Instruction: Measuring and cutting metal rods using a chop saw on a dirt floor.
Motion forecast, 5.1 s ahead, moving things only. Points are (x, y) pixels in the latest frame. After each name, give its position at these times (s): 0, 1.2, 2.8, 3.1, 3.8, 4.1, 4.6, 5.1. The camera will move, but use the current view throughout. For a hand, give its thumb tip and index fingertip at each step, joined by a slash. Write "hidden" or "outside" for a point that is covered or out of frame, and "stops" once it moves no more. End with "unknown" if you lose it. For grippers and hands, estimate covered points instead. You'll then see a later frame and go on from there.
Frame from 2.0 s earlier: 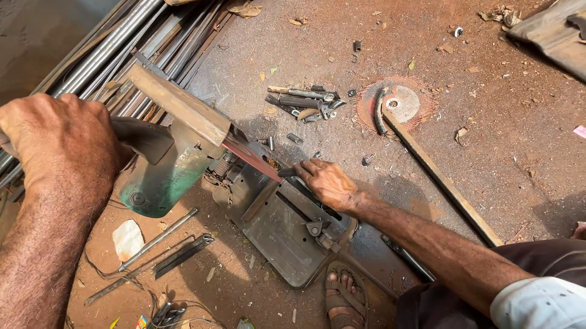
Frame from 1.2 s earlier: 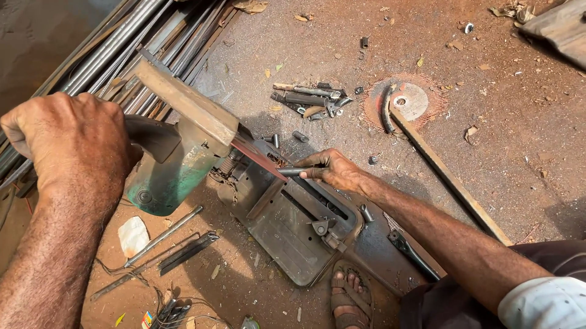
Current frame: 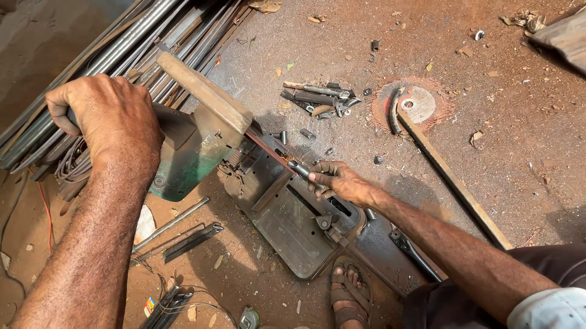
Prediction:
short metal rod piece: (304, 172) (306, 175) (318, 212) (296, 225) (285, 218) (278, 223) (274, 272) (256, 271)
chop saw arm with green motor and cutting disc: (206, 133) (208, 133) (221, 119) (215, 114) (240, 153) stops
small tape measure: (249, 318) (249, 318) (249, 318) (249, 318) (253, 285) (253, 289) (243, 301) (259, 306)
left hand: (127, 120)/(96, 123) (125, 122)/(96, 122) (129, 132)/(92, 123) (140, 154)/(126, 147) (271, 293)/(264, 283) (269, 294)/(262, 282) (243, 298)/(249, 289) (262, 297)/(269, 290)
right hand: (311, 176)/(311, 180) (313, 175)/(314, 187) (322, 206)/(328, 218) (299, 232)/(306, 232) (287, 222)/(299, 217) (291, 227)/(279, 225) (293, 257)/(271, 263) (294, 291)/(296, 291)

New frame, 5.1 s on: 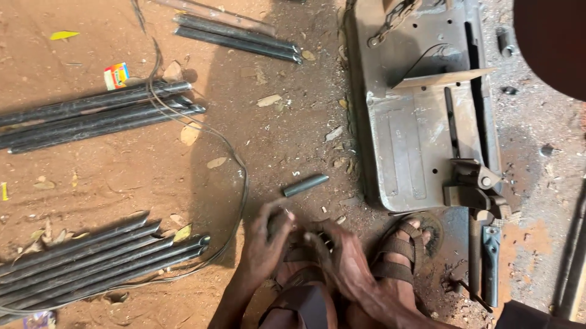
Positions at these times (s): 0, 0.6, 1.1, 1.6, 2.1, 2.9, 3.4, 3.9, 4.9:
small tape measure: (277, 222) (294, 227) (279, 202) (278, 201) (281, 201) (284, 202) (283, 201) (268, 209) (277, 202)
small piece of chalk: (340, 220) (340, 220) (340, 220) (325, 212) (318, 205) (306, 194) (309, 202) (311, 211) (305, 199)
left hand: (286, 213)/(286, 205) (307, 232)/(293, 194) (283, 198)/(278, 196) (282, 195)/(277, 194) (282, 195)/(277, 195) (287, 195)/(278, 195) (285, 198)/(278, 196) (276, 202)/(262, 193) (281, 198)/(276, 198)
right hand: (324, 232)/(318, 228) (320, 229)/(316, 224) (333, 178)/(328, 171) (331, 214)/(329, 206) (319, 212)/(327, 210) (308, 197)/(311, 196) (310, 195)/(311, 198) (314, 212)/(320, 211) (308, 202)/(307, 198)

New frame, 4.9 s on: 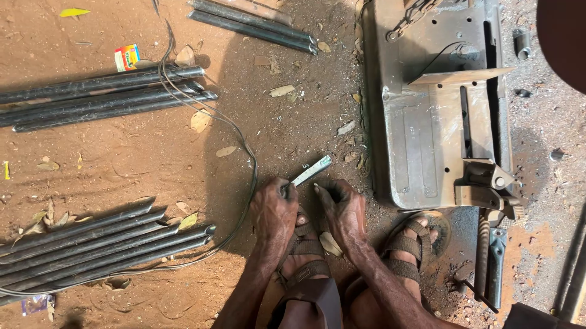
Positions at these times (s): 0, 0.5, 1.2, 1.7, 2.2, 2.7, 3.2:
short metal rod piece: (311, 173) (311, 173) (311, 173) (311, 173) (311, 173) (311, 173) (301, 163)
small tape measure: (286, 190) (290, 190) (290, 190) (291, 189) (290, 191) (248, 202) hidden
small piece of chalk: (317, 186) (315, 180) (315, 179) (315, 177) (330, 193) (348, 211) hidden
left hand: (291, 185)/(285, 185) (294, 183)/(287, 183) (294, 186)/(287, 184) (295, 185)/(287, 181) (294, 185)/(286, 182) (288, 187)/(263, 173) (286, 170)/(282, 166)
right hand: (319, 190)/(318, 186) (316, 183)/(319, 184) (315, 182)/(320, 182) (316, 181)/(320, 182) (321, 190)/(323, 188) (335, 205)/(343, 196) outside

